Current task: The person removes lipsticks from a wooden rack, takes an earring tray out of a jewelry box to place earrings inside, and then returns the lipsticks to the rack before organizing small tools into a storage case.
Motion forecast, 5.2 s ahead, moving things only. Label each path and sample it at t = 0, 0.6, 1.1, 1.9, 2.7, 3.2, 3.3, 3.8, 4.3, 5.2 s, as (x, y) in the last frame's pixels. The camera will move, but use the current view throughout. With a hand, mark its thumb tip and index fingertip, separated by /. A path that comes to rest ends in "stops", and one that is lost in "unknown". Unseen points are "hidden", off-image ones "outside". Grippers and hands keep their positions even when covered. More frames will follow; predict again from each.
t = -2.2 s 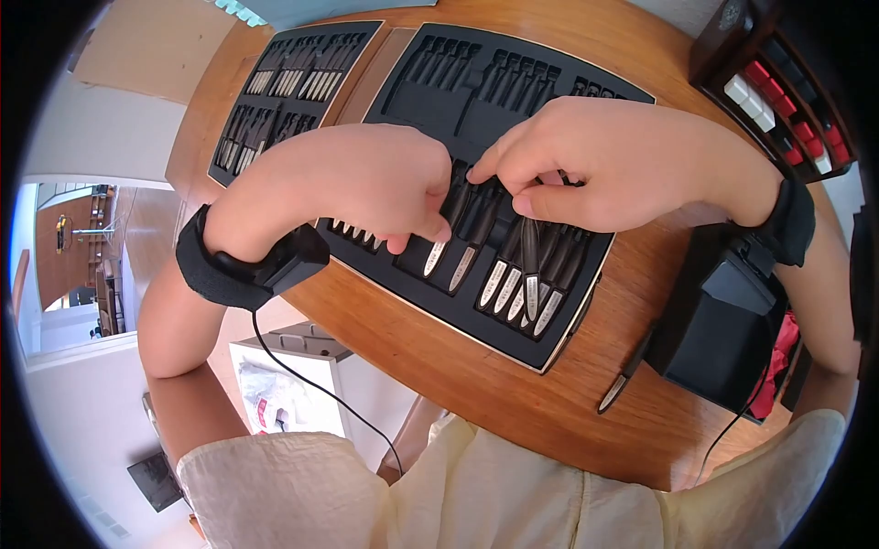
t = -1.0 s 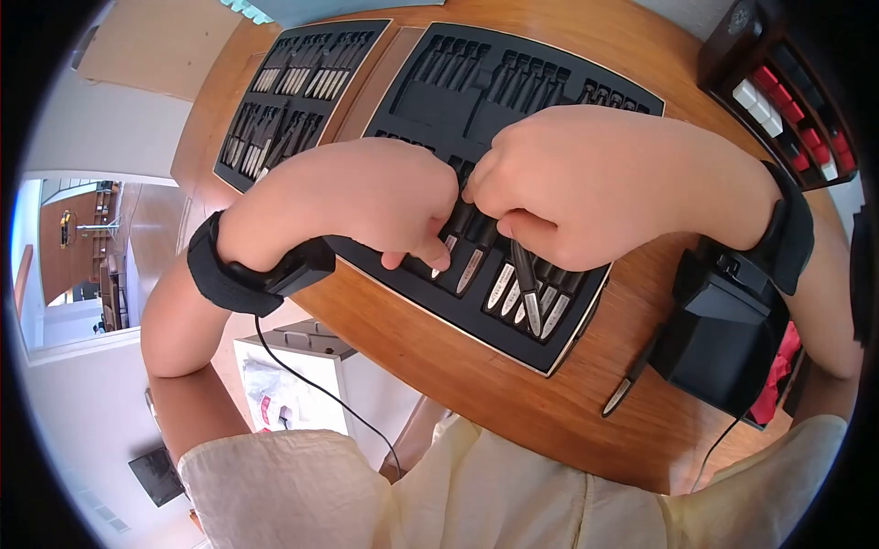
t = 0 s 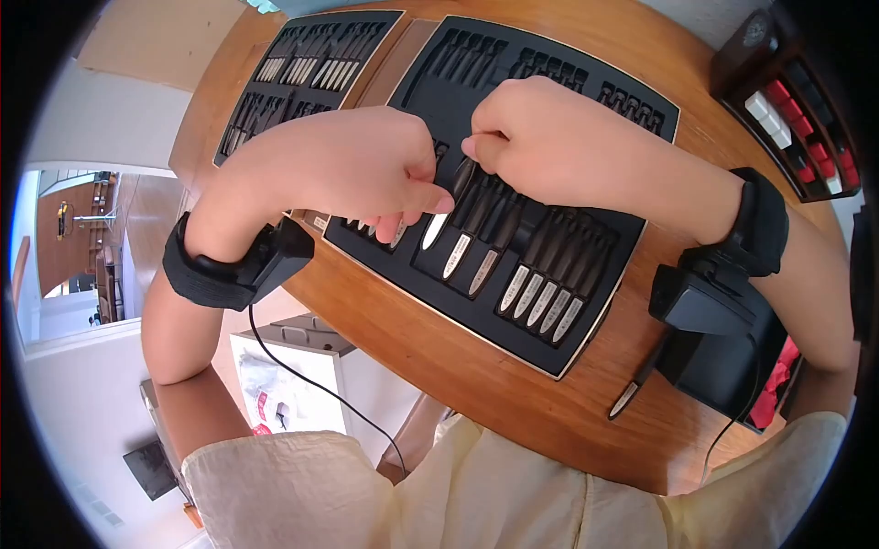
dark tool with silver tip: (448, 203) (444, 219) (432, 256) stops
dark tool with silver tip: hidden hidden hidden (757, 267) (757, 267) (766, 277) (765, 275) (767, 276) (793, 250) (662, 237)
dark tool with silver tip: hidden hidden hidden (734, 257) (734, 257) (742, 272) (740, 272) (719, 196) (643, 277) (648, 285)
dark tool with silver tip: hidden hidden hidden hidden (765, 282) (754, 281) (753, 273) (740, 208) (629, 309) (606, 329)
dark tool with silver tip: hidden hidden hidden (733, 248) (733, 248) (744, 262) (741, 264) (724, 176) (641, 262) (629, 308)
dark tool with silver tip: hidden hidden hidden hidden (793, 320) (777, 342) (775, 342) (776, 289) (801, 266) (668, 318)
left hand: (452, 202)/(389, 224) (447, 206)/(396, 227) (432, 231)/(404, 209) (657, 278)/(671, 240) (750, 279)/(745, 256) (747, 272)/(763, 250) (738, 267)/(749, 247) (742, 224)/(728, 205) (652, 295)/(620, 279) (613, 245)/(590, 236)
right hand: (470, 148)/(511, 159) (522, 174)/(524, 172) (537, 196)/(511, 175) (793, 294)/(800, 294) (804, 309)/(817, 280) (785, 350)/(793, 297) (785, 349)/(791, 291) (789, 303)/(791, 282) (811, 285)/(814, 260) (674, 404)/(696, 344)

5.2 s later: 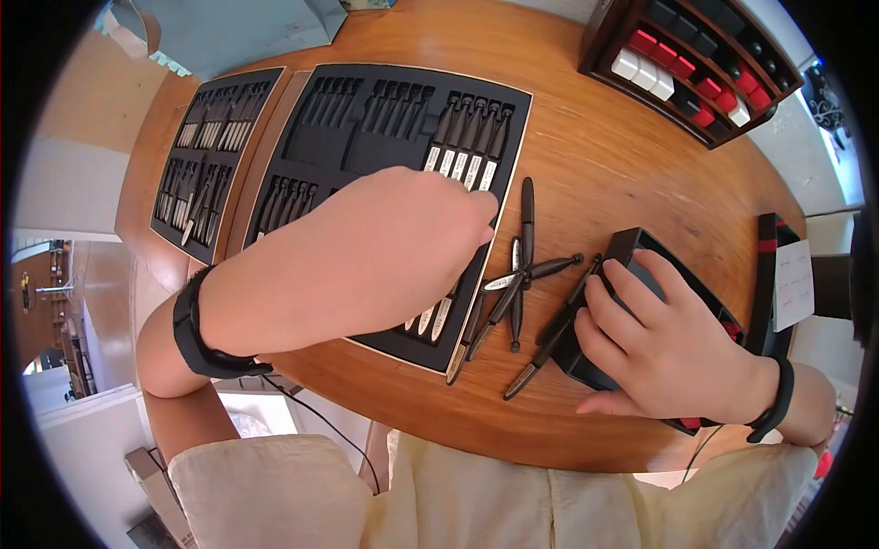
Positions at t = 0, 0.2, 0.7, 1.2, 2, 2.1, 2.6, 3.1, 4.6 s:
black box with red petals: (646, 323) (647, 326) (672, 329) (666, 343) stops
dark tool with silver tip: (527, 220) (527, 220) (542, 192) (559, 158) (413, 113) (411, 116) (417, 120) (411, 137) (411, 139)
dark tool with silver tip: (533, 272) (533, 272) (533, 272) (533, 272) (533, 272) (533, 272) (533, 272) (533, 272) (546, 212)
left hand: (469, 241)/(445, 237) (496, 224)/(485, 211) (545, 234)/(544, 203) (579, 173)/(575, 143) (356, 167)/(380, 127) (362, 167)/(382, 127) (391, 162)/(398, 131) (379, 197)/(378, 172) (394, 149)/(384, 140)
right hand: (592, 384)/(597, 319) (602, 397)/(600, 326) (622, 401)/(623, 349) (601, 209)/(614, 219) (441, 90)/(434, 85) (446, 109)/(420, 92) (465, 127)/(438, 99) (470, 155)/(438, 122) (579, 204)/(577, 190)

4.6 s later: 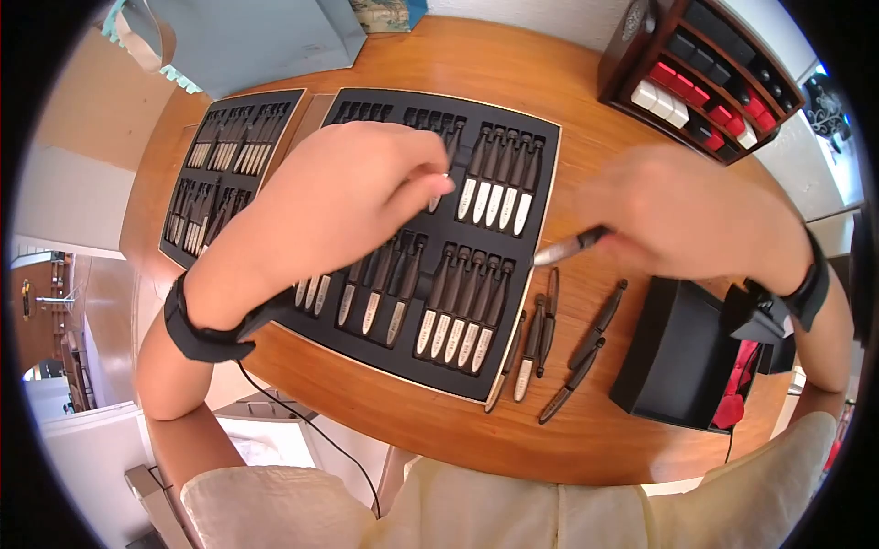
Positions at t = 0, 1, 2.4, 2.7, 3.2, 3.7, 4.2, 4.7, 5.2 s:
dark tool with silver tip: (580, 243) (411, 162) (419, 164) (422, 159) (418, 165) stops
dark tool with silver tip: (530, 349) (530, 349) (530, 349) (530, 349) (531, 347) (500, 118) (399, 82) (388, 154) (394, 159)
left hand: (437, 181)/(424, 171) (415, 158)/(397, 180) (403, 195)/(375, 204) (405, 196)/(374, 202) (401, 195)/(377, 201) (533, 213)/(524, 217) (407, 93)/(410, 110) (392, 153)/(383, 185) (387, 179)/(347, 194)
right hand: (613, 236)/(610, 222) (463, 140)/(441, 123) (473, 169)/(441, 136) (497, 187)/(485, 165) (591, 303)/(580, 291) (530, 194)/(567, 184) (464, 115)/(472, 117) (455, 153)/(411, 130) (456, 152)/(415, 135)

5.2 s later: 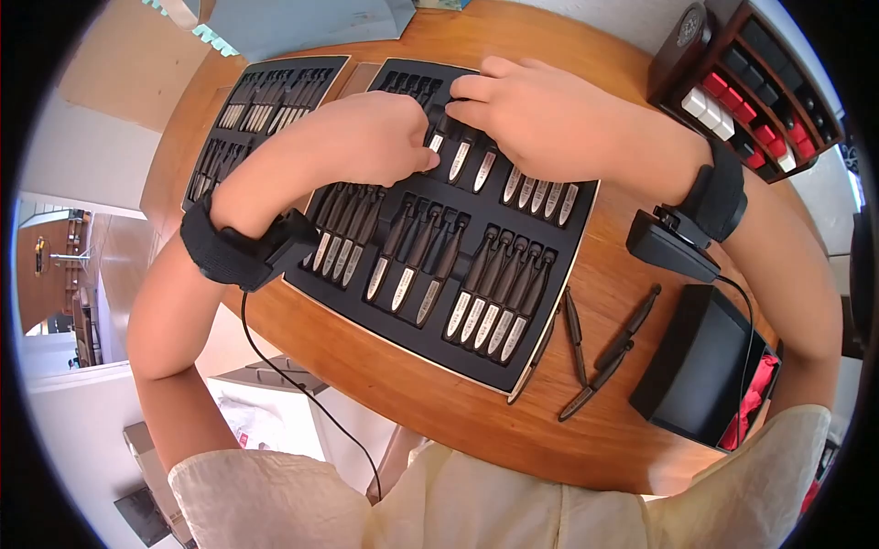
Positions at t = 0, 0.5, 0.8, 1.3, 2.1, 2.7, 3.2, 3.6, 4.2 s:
dark tool with silver tip: (574, 334) (574, 334) (574, 334) (518, 239) (410, 96) (407, 124) (416, 126) stops
left hand: (432, 153)/(389, 163) (435, 145)/(390, 166) (540, 225)/(525, 210) (570, 345)/(586, 333) (395, 106)/(418, 80) (394, 144)/(411, 115) (401, 147)/(380, 151) (401, 157)/(371, 148) (507, 406)/(538, 372)
right hand: (505, 134)/(465, 112) (498, 142)/(473, 121) (532, 140)/(512, 135) (612, 154)/(593, 147) (514, 92)/(503, 89) (461, 108)/(432, 98) (467, 120)/(441, 110) (471, 121)/(434, 104) (604, 223)/(604, 212)

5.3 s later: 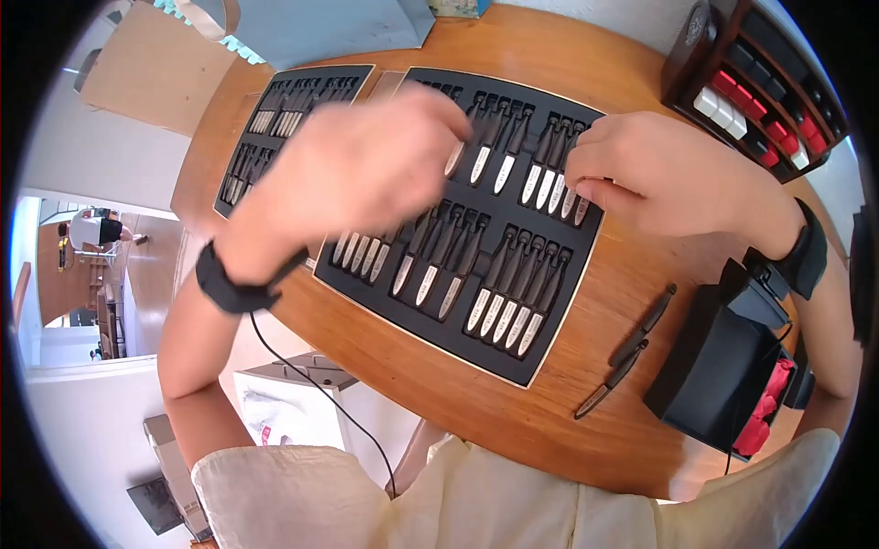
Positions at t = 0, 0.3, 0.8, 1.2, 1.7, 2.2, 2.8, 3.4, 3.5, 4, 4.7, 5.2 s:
dark tool with silver tip: hidden (402, 97) (415, 116) (412, 127) stops
dark tool with silver tip: (643, 325) (643, 325) (643, 325) (643, 325) (643, 325) (643, 325) (628, 310) (588, 150) (563, 101) (383, 82) (397, 116) (394, 123)
left hand: (434, 178)/(439, 161) (389, 110)/(388, 100) (393, 149)/(401, 133) (396, 143)/(392, 128) (408, 153)/(382, 156) (408, 152)/(385, 158) (407, 153)/(382, 157) (508, 160)/(539, 133) (476, 135)/(515, 103) (346, 114)/(347, 103) (375, 150)/(378, 133) (387, 149)/(356, 145)
right hand: (593, 186)/(597, 187) (584, 184)/(589, 183) (483, 109)/(446, 94) (454, 140)/(422, 112) (459, 148)/(431, 112) (621, 219)/(601, 201) (670, 295)/(674, 278) (582, 138)/(567, 156) (549, 86)/(548, 124) (499, 77)/(500, 88) (438, 99)/(418, 88) (433, 122)/(418, 105)

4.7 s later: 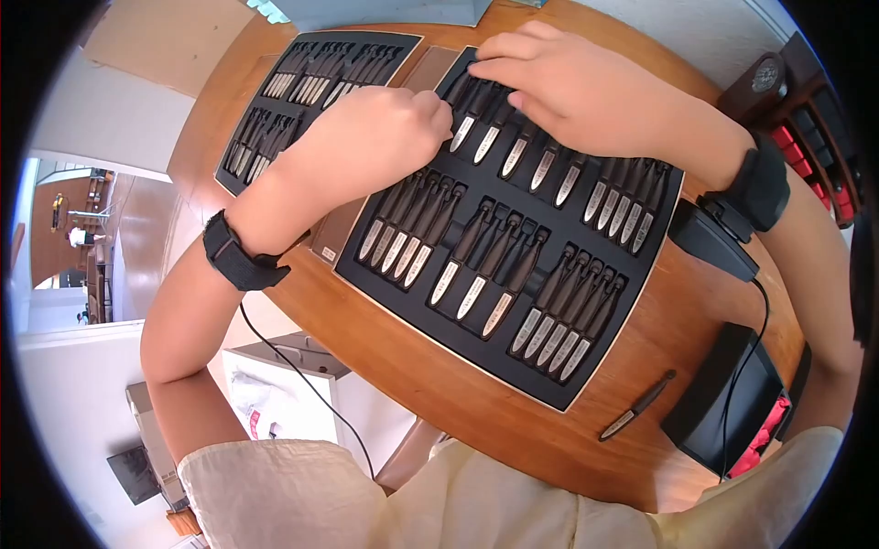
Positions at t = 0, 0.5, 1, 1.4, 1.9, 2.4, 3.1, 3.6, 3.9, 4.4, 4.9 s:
dark tool with silver tip: (637, 406) (637, 406) (637, 406) (637, 406) (637, 406) (610, 343) (527, 202) (471, 257) (489, 278) stops
left hand: (420, 132)/(426, 113) (435, 133)/(399, 124) (435, 135)/(407, 121) (437, 131)/(405, 124) (644, 371)/(636, 355) (651, 340)/(657, 310) (554, 200)/(515, 205) (487, 242)/(446, 260) (502, 261)/(462, 276) (488, 271)/(447, 266) (481, 298)/(444, 280)
right hand: (508, 88)/(485, 71) (492, 112)/(474, 90) (502, 129)/(490, 105) (496, 120)/(469, 96) (685, 198)/(685, 182) (719, 213)/(728, 237) (567, 145)/(587, 187) (568, 232)/(556, 222) (580, 249)/(567, 233) (576, 253)/(562, 240) (579, 274)/(537, 255)

